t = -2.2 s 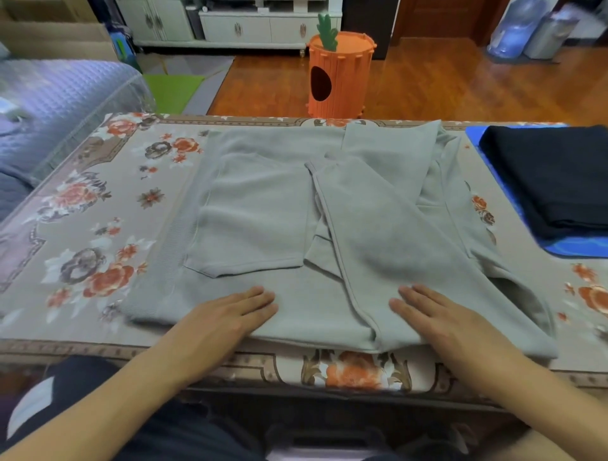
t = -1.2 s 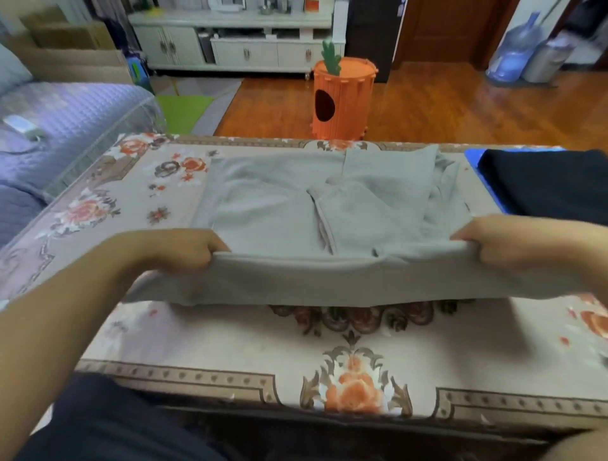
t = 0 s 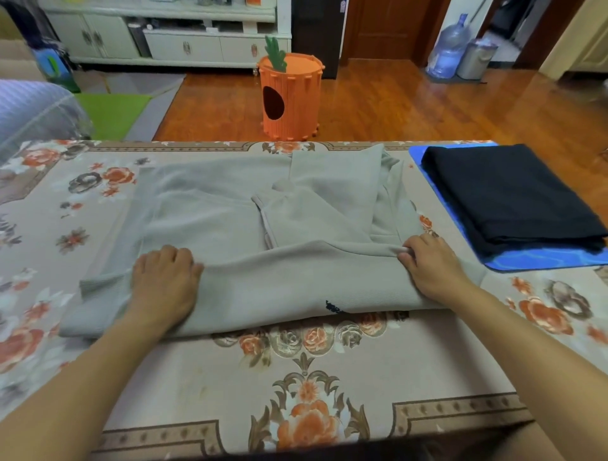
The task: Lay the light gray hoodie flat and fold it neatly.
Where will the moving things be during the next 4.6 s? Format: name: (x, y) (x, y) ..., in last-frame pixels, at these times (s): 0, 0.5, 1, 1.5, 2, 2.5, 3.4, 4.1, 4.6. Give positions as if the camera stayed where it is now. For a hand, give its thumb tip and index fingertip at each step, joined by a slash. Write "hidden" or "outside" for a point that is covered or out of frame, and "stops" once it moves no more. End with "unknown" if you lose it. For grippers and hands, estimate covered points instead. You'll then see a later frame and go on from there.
light gray hoodie: (280, 242) (277, 234) (274, 234) (275, 234) (283, 234) (279, 236) (286, 295) (290, 283) (290, 273)
left hand: (191, 264)/(181, 272) (182, 249)/(172, 252) (341, 274)/(339, 246) (339, 275)/(339, 248) (154, 277)/(147, 249) (216, 308)/(228, 274) (294, 339)/(301, 297) (225, 212)/(223, 195) (209, 196)/(207, 187)
right hand: (401, 252)/(408, 253) (398, 236)/(399, 238) (380, 231)/(387, 215) (337, 243)/(340, 227) (327, 251)/(336, 226) (389, 312)/(360, 271) (347, 316)/(343, 272) (346, 193)/(340, 174) (334, 198)/(345, 189)

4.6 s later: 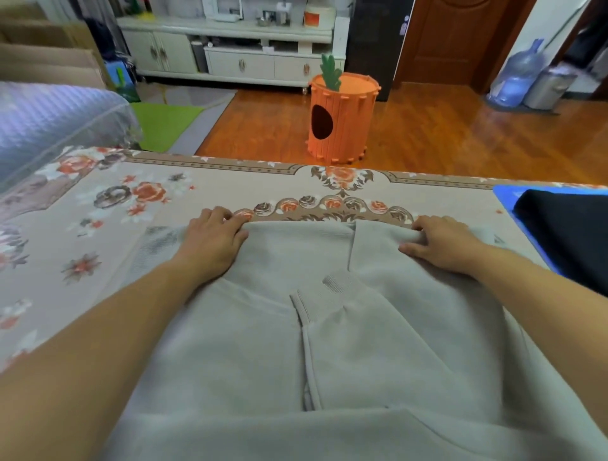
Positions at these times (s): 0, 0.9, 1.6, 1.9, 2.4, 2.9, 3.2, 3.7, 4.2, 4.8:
light gray hoodie: (333, 337) (346, 430) (358, 434) (361, 436) (313, 426) (320, 416) (313, 421) (348, 440) (329, 437) (325, 451)
left hand: (244, 228)/(244, 215) (122, 370)/(144, 361) (192, 397)/(204, 383) (137, 438)/(165, 421) (487, 412)/(470, 348) (495, 449)/(486, 377) (497, 454)/(478, 380) (294, 369)/(283, 314) (81, 339)/(54, 349) (57, 369)/(42, 379)
right hand: (399, 246)/(413, 234) (537, 393)/(511, 377) (550, 436)/(508, 409) (548, 438)/(510, 408) (565, 459)/(514, 412) (519, 336)/(529, 314) (470, 329)/(480, 291) (402, 316)/(421, 263) (315, 366)/(330, 314) (317, 364)/(331, 313)

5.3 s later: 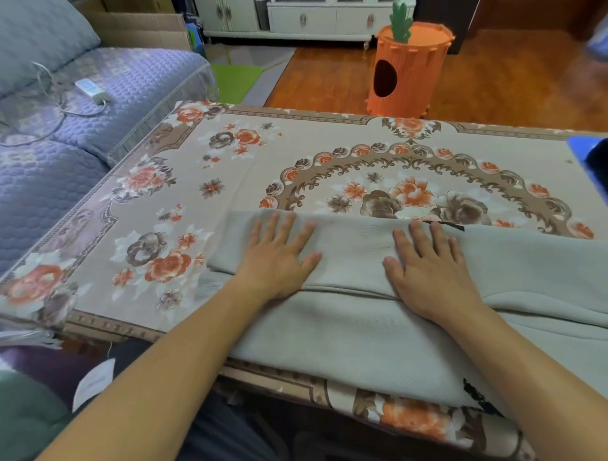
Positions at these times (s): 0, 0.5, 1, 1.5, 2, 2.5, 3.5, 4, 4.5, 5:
light gray hoodie: (399, 304) (401, 306) (403, 310) (347, 296) (351, 294) (436, 303) (478, 299) (466, 313) (465, 319) (463, 308)
left hand: (319, 252)/(311, 220) (228, 238)/(193, 241) (230, 240)/(214, 260) (169, 207)/(149, 219) (228, 174)/(223, 181) (544, 312)/(518, 279) (414, 266)/(402, 229) (457, 265)/(437, 223) (454, 284)/(443, 246) (463, 393)/(506, 365)
right hand: (391, 254)/(400, 225) (390, 254)/(400, 225) (392, 255)/(400, 226) (343, 268)/(349, 235) (345, 266)/(347, 239) (562, 263)/(523, 280) outside (577, 289)/(566, 293) (485, 238)/(496, 211) (486, 252)/(504, 241)

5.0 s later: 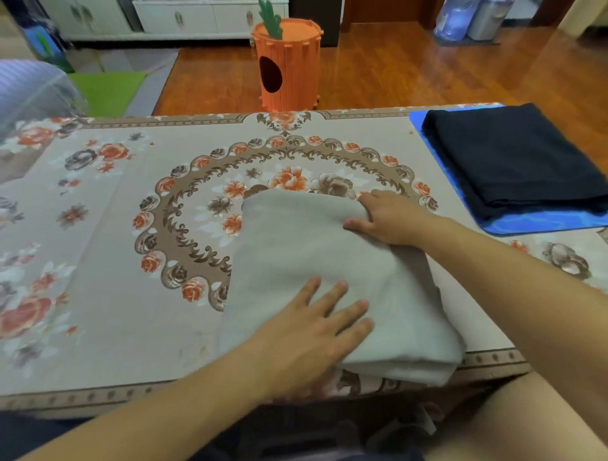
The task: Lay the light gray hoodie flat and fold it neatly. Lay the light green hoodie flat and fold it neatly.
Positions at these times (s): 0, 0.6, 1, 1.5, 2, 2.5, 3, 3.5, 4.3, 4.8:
light gray hoodie: (333, 276) (316, 251) (314, 252) (318, 250) (477, 219) (593, 85) (543, 141) (519, 158) (538, 114) (538, 114)
left hand: (335, 349)/(365, 314) (284, 294)/(262, 260) (286, 318)/(286, 290) (264, 254)/(250, 266) (353, 217)/(357, 210) (515, 109)/(520, 106) (500, 156)/(465, 149) (493, 129)/(482, 109) (134, 194)/(142, 178) outside
right hand: (344, 222)/(362, 209) (378, 242)/(395, 230) (385, 258)/(397, 247) (361, 234)/(385, 233) (464, 213)/(454, 204) outside (572, 157)/(579, 152) (526, 120)/(535, 108) (196, 169)/(191, 145) outside

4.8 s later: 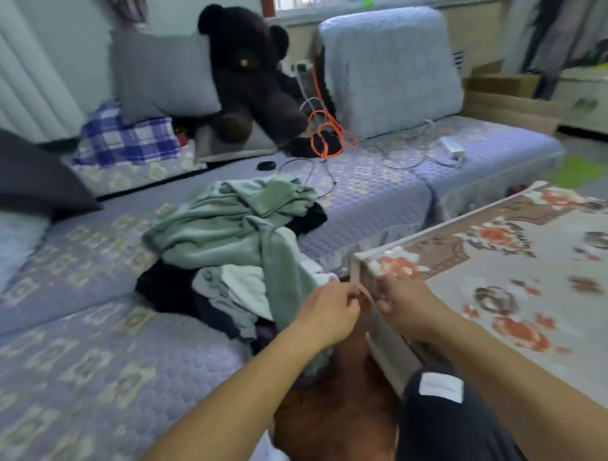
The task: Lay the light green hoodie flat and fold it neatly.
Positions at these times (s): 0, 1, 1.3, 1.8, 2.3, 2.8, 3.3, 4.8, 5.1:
light green hoodie: (242, 228) (248, 144) (475, 4) hidden outside outside outside outside outside
left hand: (353, 300)/(361, 300) (245, 3)/(255, 21) unknown
right hand: (379, 299)/(378, 283) (321, 156)/(344, 104) outside unknown

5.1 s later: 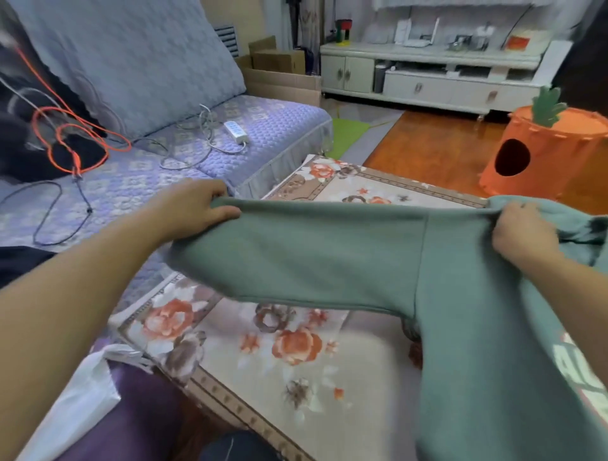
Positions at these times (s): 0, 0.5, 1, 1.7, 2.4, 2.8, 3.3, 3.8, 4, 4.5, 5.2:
light green hoodie: (503, 352) (552, 390) (561, 407) (597, 419) (576, 418) (551, 403) (584, 364) (565, 356) (565, 356) outside outside
left hand: (243, 209)/(217, 209) (349, 290)/(348, 286) (521, 410)/(496, 372) (510, 410)/(488, 389) (416, 306)/(398, 279) (400, 239)/(387, 235) (454, 237)/(436, 227) (476, 252)/(456, 224) (459, 302)/(426, 280) (491, 255)/(490, 261) (413, 374)/(416, 321)
right hand: (508, 228)/(513, 217) (510, 301)/(506, 273) outside unknown

